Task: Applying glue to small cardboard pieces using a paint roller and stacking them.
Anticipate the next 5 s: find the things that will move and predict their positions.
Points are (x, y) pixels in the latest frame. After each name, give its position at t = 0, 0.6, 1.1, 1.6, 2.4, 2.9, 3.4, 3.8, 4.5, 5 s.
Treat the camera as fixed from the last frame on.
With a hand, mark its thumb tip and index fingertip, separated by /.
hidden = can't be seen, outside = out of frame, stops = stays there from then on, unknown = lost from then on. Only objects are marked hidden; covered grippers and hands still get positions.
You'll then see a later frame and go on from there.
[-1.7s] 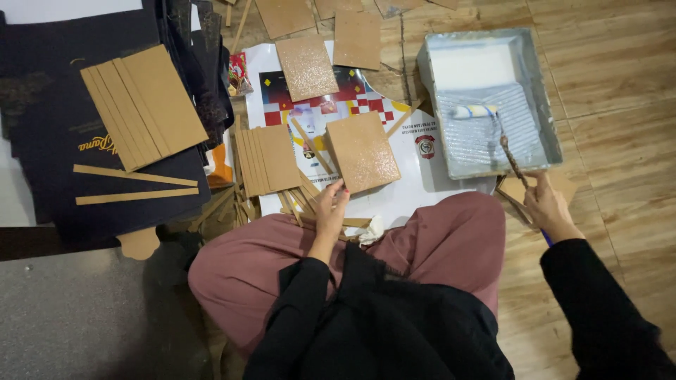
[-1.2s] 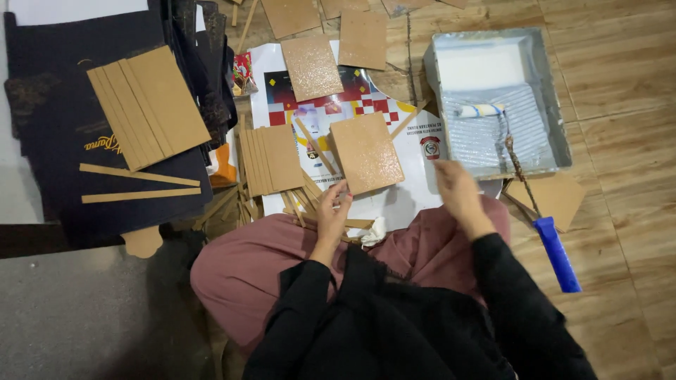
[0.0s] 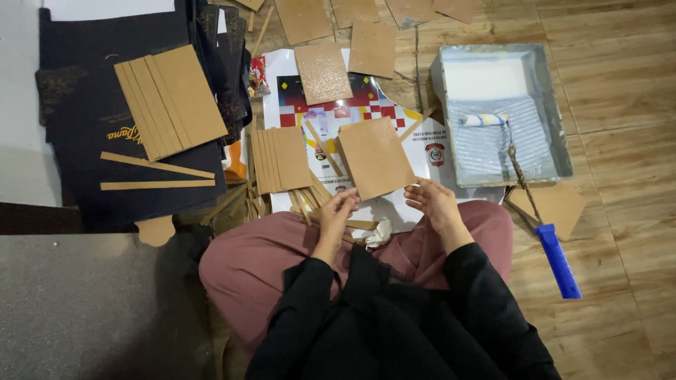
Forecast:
glue-coated cardboard piece: (376, 157) (384, 159) (435, 109) (414, 112) (396, 62) (419, 100) (407, 115) stops
thick stack of cardboard pieces: (372, 161) (372, 161) (372, 161) (372, 161) (372, 161) (372, 161) (372, 161) (373, 159) (363, 175) (361, 171)
left hand: (351, 199)/(353, 188) (358, 203)/(361, 192) (357, 203)/(361, 195) (357, 201)/(360, 194) (359, 198)/(360, 194) (359, 200)/(361, 196) (357, 203)/(359, 195) (361, 197)/(352, 192) (325, 193)/(321, 187) (260, 181)/(248, 173)
right hand: (420, 183)/(414, 181) (426, 183)/(421, 181) (473, 142)/(470, 138) (450, 131)/(445, 129) (436, 95)/(430, 90) (452, 126)/(448, 123) (433, 144)/(445, 122) (392, 158)/(400, 166) (396, 169)/(397, 157) (312, 177)/(314, 173)

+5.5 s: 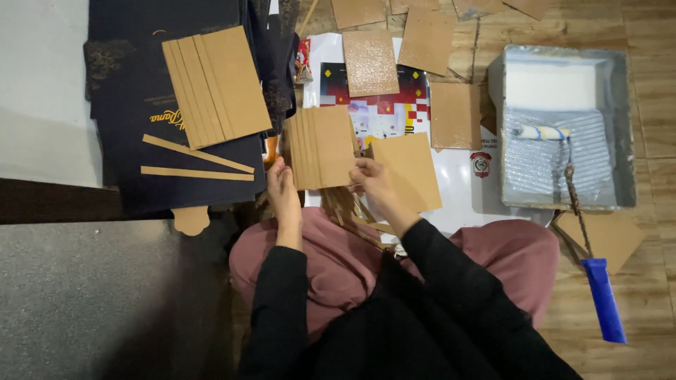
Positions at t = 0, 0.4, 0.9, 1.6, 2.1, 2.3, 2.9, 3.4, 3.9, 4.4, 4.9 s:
fanned bunch of small cardboard pieces: (322, 147) (416, 163) (408, 171) stops
left hand: (286, 170)/(279, 159) (380, 190)/(353, 151) (403, 222)/(383, 161) (397, 219)/(382, 165) (396, 217)/(382, 166) (395, 218)/(382, 168) (394, 216)/(382, 169) (392, 212)/(385, 171) (392, 214)/(385, 172) stops
right hand: (349, 173)/(351, 165) (448, 190)/(452, 173) (443, 197)/(445, 181) (410, 218)/(413, 192) (407, 217)/(411, 190) (407, 218)/(412, 190) (417, 208)/(421, 192) (417, 207)/(418, 191) (415, 209)/(420, 187) (412, 214)/(418, 191) (410, 217)/(419, 194)

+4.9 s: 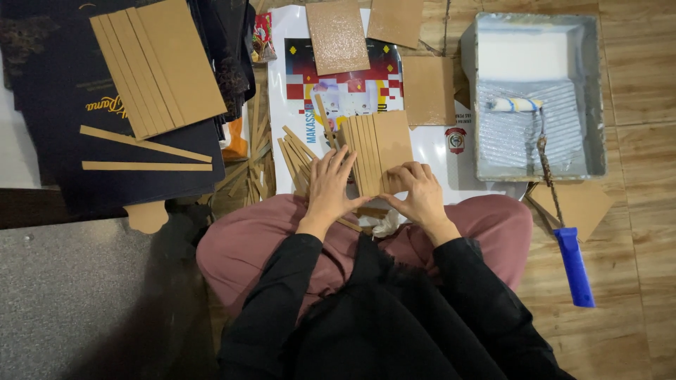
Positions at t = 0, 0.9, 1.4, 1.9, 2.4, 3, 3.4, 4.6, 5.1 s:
right hand: (384, 198)/(392, 173) (381, 194)/(390, 170) (382, 193)/(388, 173) (383, 191)/(390, 175) (384, 192)/(389, 177) (392, 186)/(390, 177) (391, 185)/(392, 177) stops

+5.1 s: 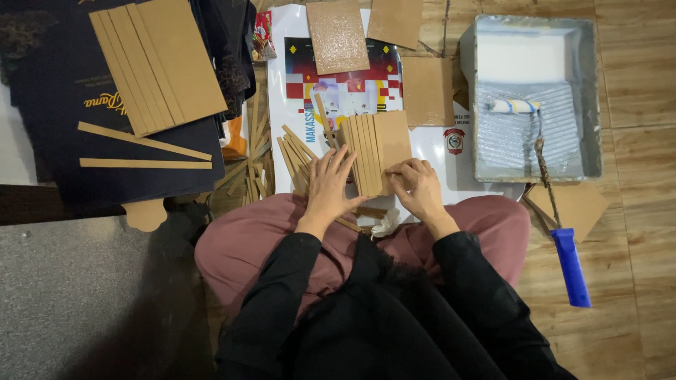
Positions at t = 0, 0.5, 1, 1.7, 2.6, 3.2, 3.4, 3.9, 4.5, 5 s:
paint roller with blue handle: (547, 183) (547, 183) (547, 183) (547, 183) (546, 181) (570, 184) (572, 204) (567, 196) (562, 186) (552, 181)
left hand: (367, 198)/(355, 153) (368, 198)/(354, 151) (372, 200)/(350, 156) (364, 188)/(350, 166) (346, 174)/(348, 168) (345, 173)/(347, 169) stops
right hand: (392, 179)/(390, 173) (393, 179)/(396, 171) (410, 177)/(413, 161) (413, 168)/(411, 160) (553, 200)/(573, 192) (588, 212)/(583, 182) (592, 232)/(580, 207) (591, 227)/(578, 208) (584, 214)/(567, 186) (563, 211)/(560, 186)

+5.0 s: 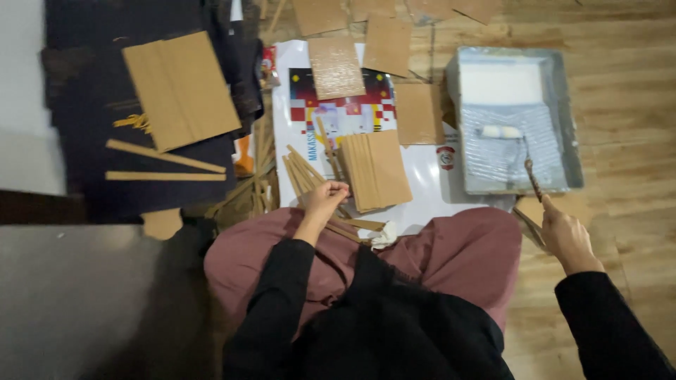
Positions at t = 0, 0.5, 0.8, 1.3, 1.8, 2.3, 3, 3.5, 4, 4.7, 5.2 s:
fanned bunch of small cardboard pieces: (376, 171) (376, 171) (376, 171) (377, 167) (374, 165) (305, 32) outside (307, 92) (297, 136) (286, 130) (288, 130)
left hand: (345, 190)/(347, 189) (344, 187)/(347, 187) (350, 191)/(345, 170) (352, 190)/(347, 173) (346, 185)/(343, 169) (328, 154)/(332, 152) (290, 139)/(303, 137) (257, 153)/(248, 144) (263, 156)/(244, 145) (301, 158)/(276, 144) (346, 185)/(328, 160)
right hand: (549, 218)/(545, 196) (544, 190)/(549, 178) (413, 175)/(415, 165) (401, 173)/(405, 164) (402, 175)/(402, 158) (341, 44)/(343, 29) outside (326, 97)/(331, 86) (317, 143)/(321, 132) (361, 165)/(360, 151) (462, 207)/(458, 196)

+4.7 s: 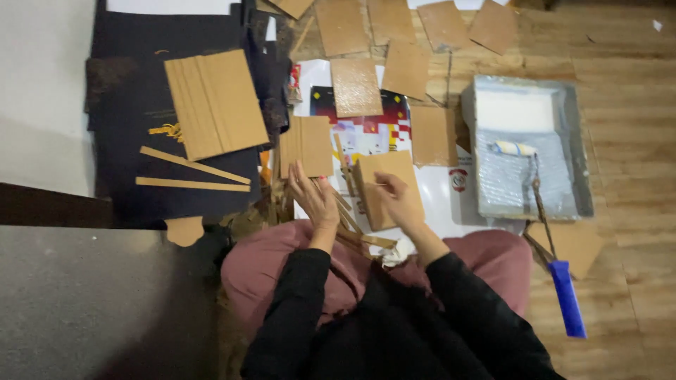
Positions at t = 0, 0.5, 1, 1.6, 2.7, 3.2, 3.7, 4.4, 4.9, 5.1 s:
left hand: (321, 177)/(298, 162) (364, 206)/(347, 181) (362, 221)/(360, 205) (377, 225)/(367, 228) (406, 252)/(401, 246) (382, 228)/(386, 233) (378, 225)/(377, 239) (378, 236)/(378, 244) (376, 230)/(366, 242) (376, 231)/(365, 242)
right hand: (378, 187)/(378, 173) (477, 235)/(473, 224) (464, 237)/(459, 227) (450, 242)/(447, 233) (360, 279)/(382, 192) (348, 262)/(374, 174) (366, 254)/(374, 182) (368, 253)/(370, 185) (349, 261)/(363, 183) (343, 262)/(359, 184)

